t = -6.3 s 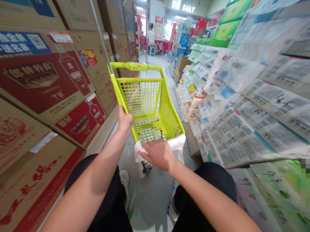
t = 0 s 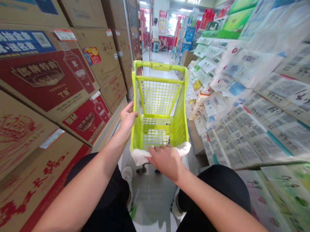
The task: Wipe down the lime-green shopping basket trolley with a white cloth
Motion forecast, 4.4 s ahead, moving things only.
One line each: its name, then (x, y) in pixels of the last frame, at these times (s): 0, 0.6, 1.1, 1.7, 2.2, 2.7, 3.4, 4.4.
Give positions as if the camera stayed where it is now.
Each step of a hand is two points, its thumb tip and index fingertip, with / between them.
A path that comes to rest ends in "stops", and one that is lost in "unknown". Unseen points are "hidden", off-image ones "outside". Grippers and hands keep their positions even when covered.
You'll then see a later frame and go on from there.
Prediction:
lime-green shopping trolley: (159, 111) (156, 108) (160, 109) (158, 109) (160, 109) (157, 113) (167, 117) (165, 116)
white cloth: (161, 152) (162, 149) (169, 153) (161, 147) (165, 150) (151, 160) (155, 172) (171, 138)
left hand: (138, 115)/(136, 101) (138, 113)/(134, 99) (143, 116)/(139, 102) (139, 111)/(136, 98) (142, 115)/(137, 100) (133, 112)/(134, 97) (159, 150)/(154, 142) (157, 150)/(150, 147)
right hand: (147, 157)/(153, 154) (152, 152)/(158, 149) (141, 151)/(149, 151) (152, 154)/(156, 141) (141, 156)/(149, 151) (151, 158)/(160, 153) (158, 158)/(169, 155) (191, 118)/(187, 114)

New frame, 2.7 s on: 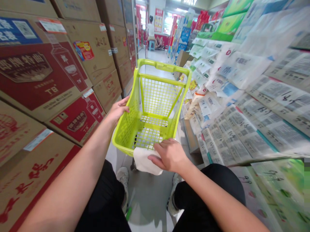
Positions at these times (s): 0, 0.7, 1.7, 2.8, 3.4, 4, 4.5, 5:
lime-green shopping trolley: (154, 112) (164, 116) (162, 116) (166, 112) (167, 112) (166, 111) (166, 112) (169, 112)
white cloth: (148, 160) (152, 172) (168, 138) (181, 121) (180, 122) (180, 121) (167, 126) (188, 124)
left hand: (129, 111)/(130, 96) (156, 150)/(151, 142) (154, 150)/(147, 147) (150, 145)/(143, 145) (152, 147)/(144, 147) (148, 147)/(140, 147) (123, 138)/(126, 137) (135, 139)/(134, 137)
right hand: (148, 158)/(157, 152) (155, 158)/(166, 154) (187, 118)/(184, 114) (173, 121)/(174, 120) (170, 124)/(172, 125) (175, 120)/(175, 122) (161, 126)/(162, 121) (178, 120)/(178, 121)

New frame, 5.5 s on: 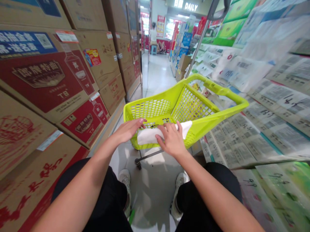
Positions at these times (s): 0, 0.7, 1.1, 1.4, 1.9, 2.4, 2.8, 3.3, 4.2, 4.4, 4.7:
lime-green shopping trolley: (175, 113) (176, 113) (176, 112) (176, 112) (176, 112) (173, 114) (169, 114) (166, 115) (167, 112) (168, 107) (165, 105)
white cloth: (162, 133) (159, 134) (172, 130) (200, 121) (203, 119) (197, 122) (210, 118) (205, 120) (192, 141) (191, 136) (195, 131)
left hand: (142, 121)/(146, 124) (132, 108)/(150, 119) (151, 129)/(148, 131) (152, 129)/(149, 131) (149, 133)/(140, 133) (149, 130)/(150, 122) (147, 118)/(143, 122) (141, 116)/(138, 122) (148, 114)/(147, 108) (163, 131)/(164, 114) (186, 150)/(179, 115)
right hand: (156, 135)/(158, 128) (150, 137)/(153, 129) (168, 127)/(170, 128) (193, 117)/(193, 119) (202, 115)/(201, 115) (183, 125)/(185, 117) (210, 116)/(209, 114) (206, 119)/(206, 118) (208, 141)/(199, 129) (214, 139)/(199, 125) (221, 113)/(215, 103)

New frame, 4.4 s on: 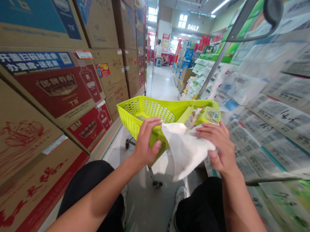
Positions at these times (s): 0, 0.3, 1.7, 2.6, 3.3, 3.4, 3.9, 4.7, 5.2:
lime-green shopping trolley: (167, 119) (165, 117) (163, 121) (165, 118) (160, 116) (160, 116) (159, 116) (170, 117) (172, 117)
white cloth: (188, 148) (193, 143) (197, 126) (198, 131) (185, 121) (184, 125) (184, 129) (184, 137) (202, 137)
left hand: (161, 142)/(163, 125) (182, 162)/(176, 127) (184, 149)/(184, 137) (154, 131)/(157, 123) (153, 125)/(155, 121) (148, 123)/(155, 123) (155, 141)/(150, 114) (147, 129)/(153, 118) (151, 135)/(159, 123)
right hand: (209, 152)/(196, 136) (216, 127)/(211, 116) (204, 117)/(197, 116) (185, 110)/(186, 118) (176, 121)/(174, 113) (174, 116)/(174, 115) unknown

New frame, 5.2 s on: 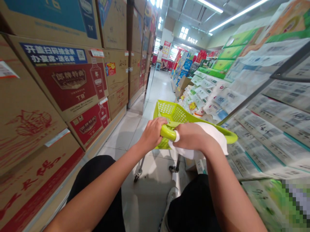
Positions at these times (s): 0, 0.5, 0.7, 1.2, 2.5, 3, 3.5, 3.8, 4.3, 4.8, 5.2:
lime-green shopping trolley: (179, 121) (173, 120) (172, 120) (171, 120) (173, 122) (167, 120) (168, 121) (168, 120) (160, 123) (164, 121) (159, 118)
white cloth: (203, 139) (197, 135) (198, 134) (196, 135) (201, 138) (192, 131) (196, 133) (196, 133) (194, 134) (204, 125) (175, 121)
left hand: (159, 135)/(167, 125) (157, 134)/(163, 124) (160, 137)/(168, 127) (159, 132)/(166, 124) (170, 133)/(175, 120) (160, 126)/(162, 118) (154, 126)/(155, 118) (150, 121)/(151, 117) (131, 108)/(133, 110) (139, 114)/(143, 103) (173, 137)/(173, 137)
right hand: (175, 140)/(178, 140) (170, 136)/(171, 135) (176, 134)/(176, 135) (184, 123)/(183, 121) (197, 122)/(200, 131) (196, 124)/(195, 127) (195, 126)/(193, 132) (197, 137)/(192, 128) (201, 126)/(194, 125) (209, 122)/(197, 121) (183, 125)/(174, 129)

